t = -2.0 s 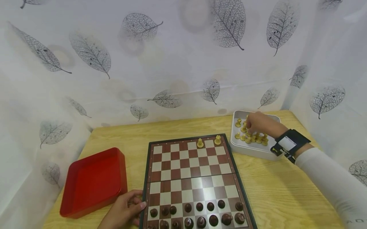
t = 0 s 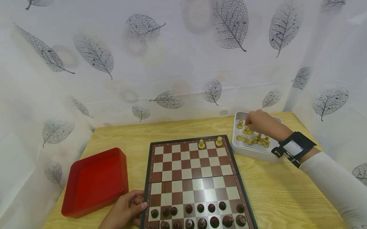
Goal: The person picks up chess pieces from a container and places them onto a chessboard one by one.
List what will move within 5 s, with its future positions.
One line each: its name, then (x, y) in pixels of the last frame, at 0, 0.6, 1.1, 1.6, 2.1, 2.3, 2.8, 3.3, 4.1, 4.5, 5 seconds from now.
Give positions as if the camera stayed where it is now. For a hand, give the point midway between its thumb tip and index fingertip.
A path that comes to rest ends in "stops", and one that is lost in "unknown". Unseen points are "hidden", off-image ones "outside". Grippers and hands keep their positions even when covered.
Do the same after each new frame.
cream chess knight: (250, 131) (243, 128) (231, 127) (221, 129) (214, 132) (212, 135) (210, 140) (210, 143) stops
right hand: (247, 127) (240, 125) (227, 124) (219, 125) (212, 129) (209, 132) (208, 137) stops

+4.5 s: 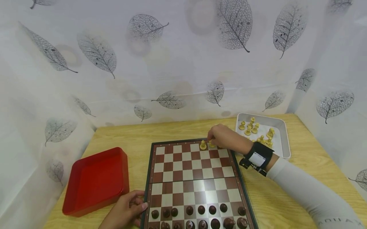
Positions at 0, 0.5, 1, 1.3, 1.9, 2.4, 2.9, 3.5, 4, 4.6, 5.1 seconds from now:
right hand: (209, 142) (209, 140) (217, 131) (223, 127) (236, 120) (247, 117) (254, 117) (257, 122) stops

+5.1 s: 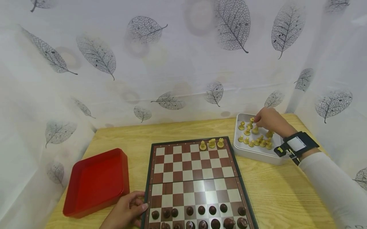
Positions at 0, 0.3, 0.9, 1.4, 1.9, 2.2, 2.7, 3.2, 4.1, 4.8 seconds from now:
tall cream chess queen: (255, 129) (256, 128) (247, 126) (229, 128) (217, 129) (210, 132) (200, 136) (195, 142) (194, 146) (194, 146)
right hand: (256, 124) (256, 122) (243, 119) (228, 121) (215, 123) (207, 126) (198, 132) (192, 139) (190, 144) (190, 141)

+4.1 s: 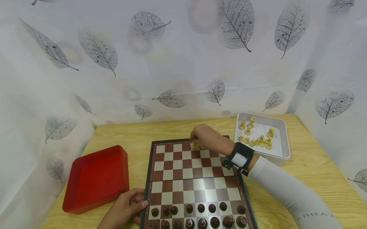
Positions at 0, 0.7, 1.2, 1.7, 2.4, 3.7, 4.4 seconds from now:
right hand: (191, 142) (191, 140) (198, 133) (212, 129) (234, 126) (269, 145) (270, 146)

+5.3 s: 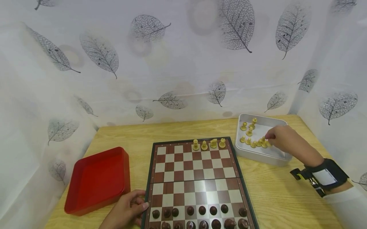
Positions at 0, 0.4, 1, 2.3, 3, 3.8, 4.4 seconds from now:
cream chess pawn: (268, 143) (258, 142) (238, 144) (226, 153) stops
right hand: (267, 141) (257, 140) (236, 143) (223, 152) (223, 152) (236, 142) (262, 136)

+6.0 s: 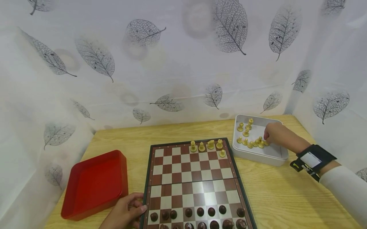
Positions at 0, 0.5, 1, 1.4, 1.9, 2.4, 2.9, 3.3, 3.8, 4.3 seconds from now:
cream chess pawn: (267, 142) (267, 142) (265, 139) (254, 140) (240, 140) (228, 143) (219, 146) (215, 149) (213, 151) (213, 155)
right hand: (267, 141) (267, 141) (265, 136) (253, 137) (239, 139) (226, 141) (218, 144) (214, 147) (212, 152) (210, 155)

